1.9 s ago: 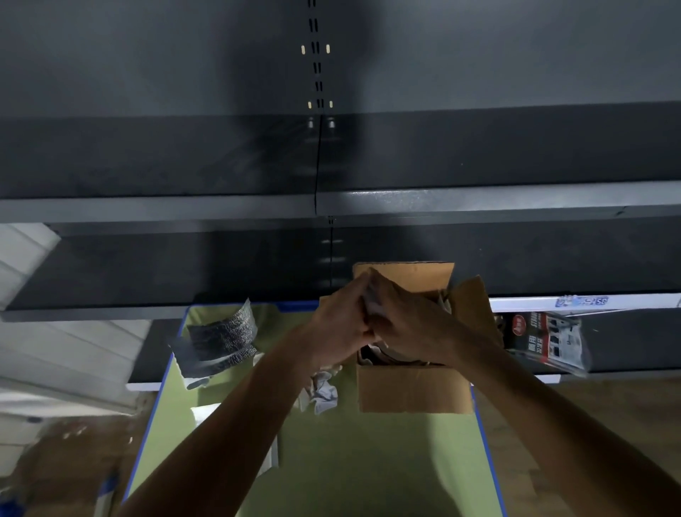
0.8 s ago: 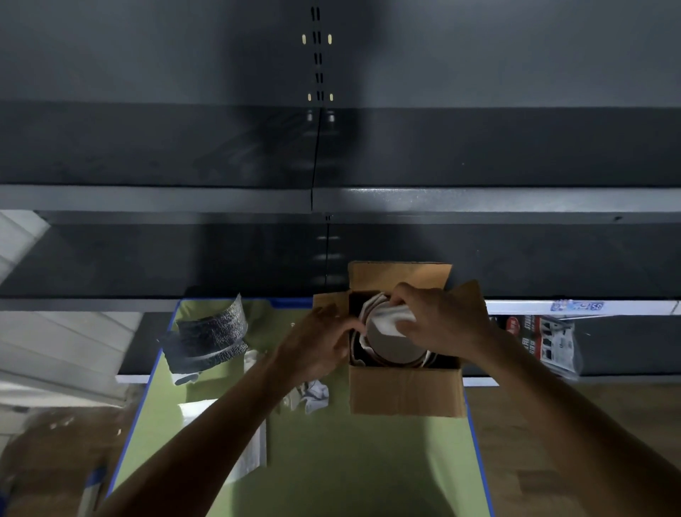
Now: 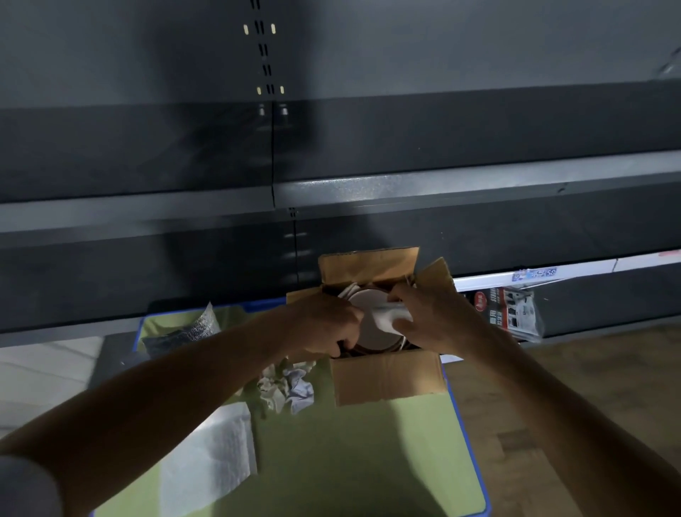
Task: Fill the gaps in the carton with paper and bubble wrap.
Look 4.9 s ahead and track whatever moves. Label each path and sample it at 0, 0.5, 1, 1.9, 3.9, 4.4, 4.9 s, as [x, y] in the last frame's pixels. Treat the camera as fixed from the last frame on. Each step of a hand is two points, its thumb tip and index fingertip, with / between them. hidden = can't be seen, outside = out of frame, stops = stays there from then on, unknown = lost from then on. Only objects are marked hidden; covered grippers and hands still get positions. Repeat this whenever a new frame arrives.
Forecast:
small folded bubble wrap piece: [392, 319] [390, 331] [383, 337] [378, 338] [344, 347] [334, 346] [334, 350]
left hand: [337, 347]/[346, 347] [335, 354]/[344, 353] [351, 341]/[353, 339] [354, 348]/[364, 329] unknown
right hand: [393, 312]/[387, 290] [390, 322]/[381, 292] [385, 333]/[373, 311] [385, 341]/[370, 318] [346, 342]/[343, 335] [332, 336]/[345, 341] [339, 349]/[343, 354]

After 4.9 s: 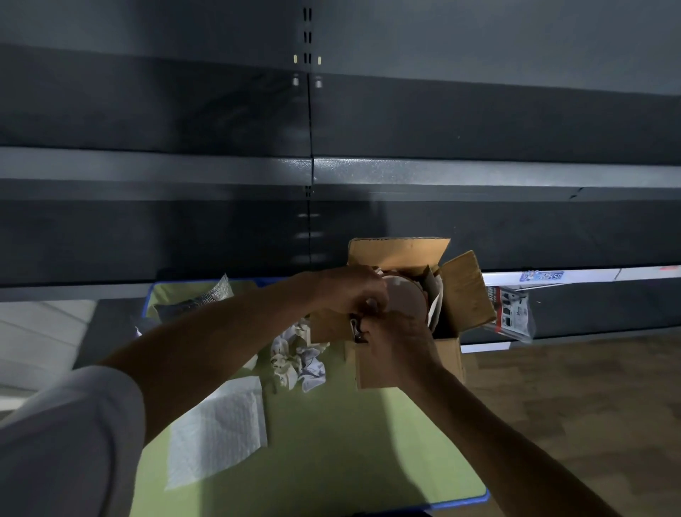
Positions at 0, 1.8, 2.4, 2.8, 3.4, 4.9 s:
clear curved bubble wrap sheet: [202, 300] [202, 300] [202, 300] [202, 300] [202, 300] [141, 290]
left hand: [365, 307]/[368, 315] [363, 300]/[372, 293] [342, 342]/[351, 329] [279, 352]/[286, 338] [219, 418]/[210, 380] [173, 301]/[181, 294]
right hand: [363, 331]/[367, 337] [382, 334]/[378, 338] [381, 326]/[381, 336] [308, 352]/[296, 349] [271, 392]/[253, 387] [243, 316]/[239, 279]

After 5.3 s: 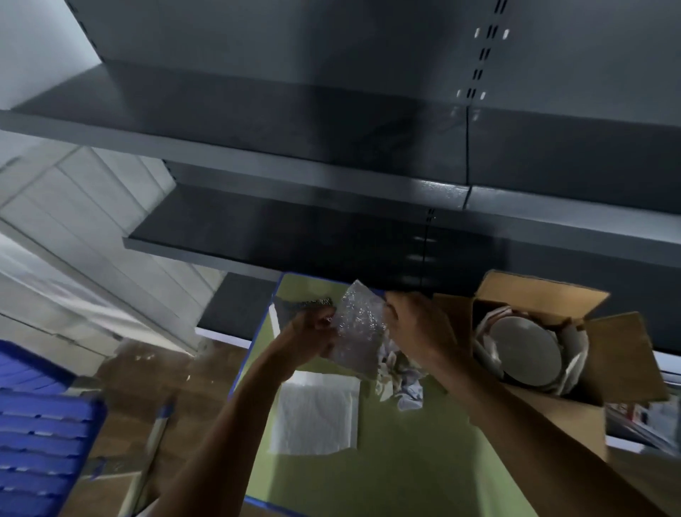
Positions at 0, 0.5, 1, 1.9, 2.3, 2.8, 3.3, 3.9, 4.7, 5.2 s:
clear curved bubble wrap sheet: [358, 327] [422, 354] [459, 382] [564, 382] [597, 356] [631, 345] [645, 330] [609, 334] [568, 327] hidden
left hand: [336, 340]/[343, 332] [419, 326]/[424, 318] [447, 357]/[449, 344] [547, 374]/[552, 357] [590, 359]/[585, 342] [623, 355]/[607, 331] [611, 355]/[621, 344] [558, 343]/[574, 341] [563, 330]/[566, 330] [565, 335]/[567, 333]
right hand: [387, 303]/[390, 314] [435, 341]/[426, 305] [470, 359]/[478, 354] [563, 379]/[576, 356] [601, 366]/[607, 343] [639, 357]/[640, 338] [656, 336]/[645, 317] [627, 343]/[601, 336] [573, 338]/[577, 331] [574, 359]/[576, 352]

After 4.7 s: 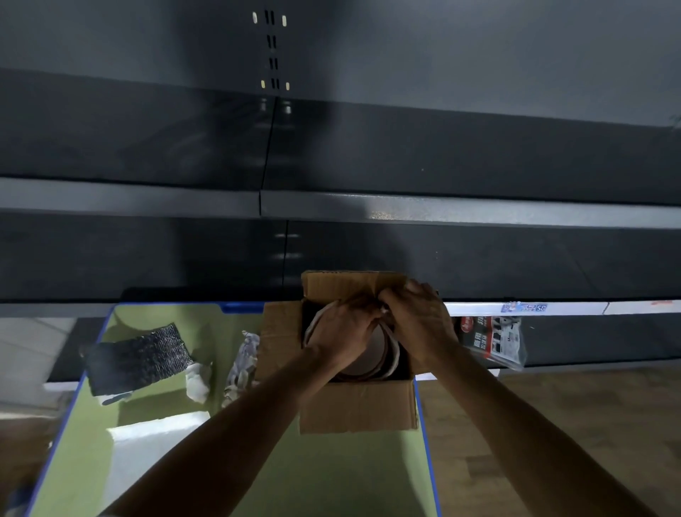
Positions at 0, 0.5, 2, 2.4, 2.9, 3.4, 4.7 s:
clear flat bubble wrap sheet: [135, 360] [135, 360] [136, 360] [144, 342] [222, 348] [254, 354] [339, 368]
left hand: [378, 315]/[383, 313] [380, 320]/[385, 316] [96, 396]/[105, 385] [86, 362]/[79, 332] [176, 326]/[184, 314] [227, 306]/[227, 305] [324, 350]/[327, 341]
right hand: [388, 320]/[391, 312] [392, 338]/[394, 331] [194, 382]/[189, 377] [186, 354]/[171, 334] [218, 317]/[210, 312] [274, 308]/[257, 299] [338, 352]/[348, 336]

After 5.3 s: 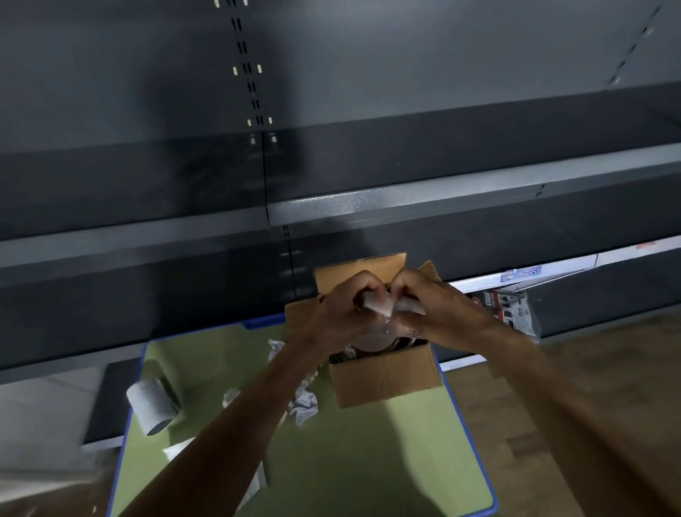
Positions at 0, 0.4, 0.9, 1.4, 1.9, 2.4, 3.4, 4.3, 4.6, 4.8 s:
clear flat bubble wrap sheet: [389, 310] [404, 298] [440, 310] [421, 328] [412, 331] hidden hidden hidden hidden hidden
curled whitish bubble wrap piece: [152, 405] [152, 405] [152, 405] [152, 405] [152, 405] [152, 405] [152, 405] [153, 398] [194, 380] [224, 365]
left hand: [384, 316]/[383, 300] [394, 305]/[393, 294] [418, 326]/[425, 329] [405, 331]/[406, 329] [398, 325]/[399, 322] [397, 328]/[402, 323] [304, 323]/[309, 318] [147, 418]/[153, 394] [165, 393]/[154, 360] [189, 376]/[198, 357]
right hand: [396, 318]/[396, 298] [407, 309]/[416, 292] [454, 313]/[436, 296] [435, 327]/[414, 315] [423, 334]/[412, 325] [423, 337]/[409, 332] [339, 335]/[331, 343] [236, 397]/[220, 398] [229, 381]/[206, 366] [234, 365]/[220, 344]

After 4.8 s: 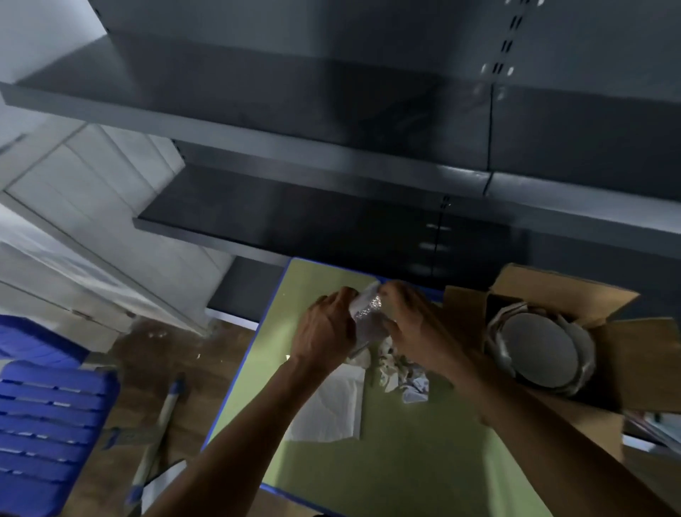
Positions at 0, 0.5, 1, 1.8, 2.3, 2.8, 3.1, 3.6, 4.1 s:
curled whitish bubble wrap piece: [367, 314] [492, 343] [582, 377] [664, 336] [665, 354] [608, 351] [605, 354] [601, 359] [593, 362]
left hand: [345, 313]/[354, 298] [476, 321]/[481, 307] [588, 368]/[578, 354] outside/[658, 317] [633, 348]/[631, 326] [607, 361]/[593, 353] [583, 347]/[588, 361] [588, 354]/[587, 351] [587, 352]/[587, 348]
right hand: [384, 322]/[379, 296] [512, 332]/[496, 319] [576, 381]/[572, 346] [677, 351]/outside outside [621, 356]/[610, 354] [594, 357]/[597, 362] [614, 366]/[604, 347] [609, 387]/[604, 363]

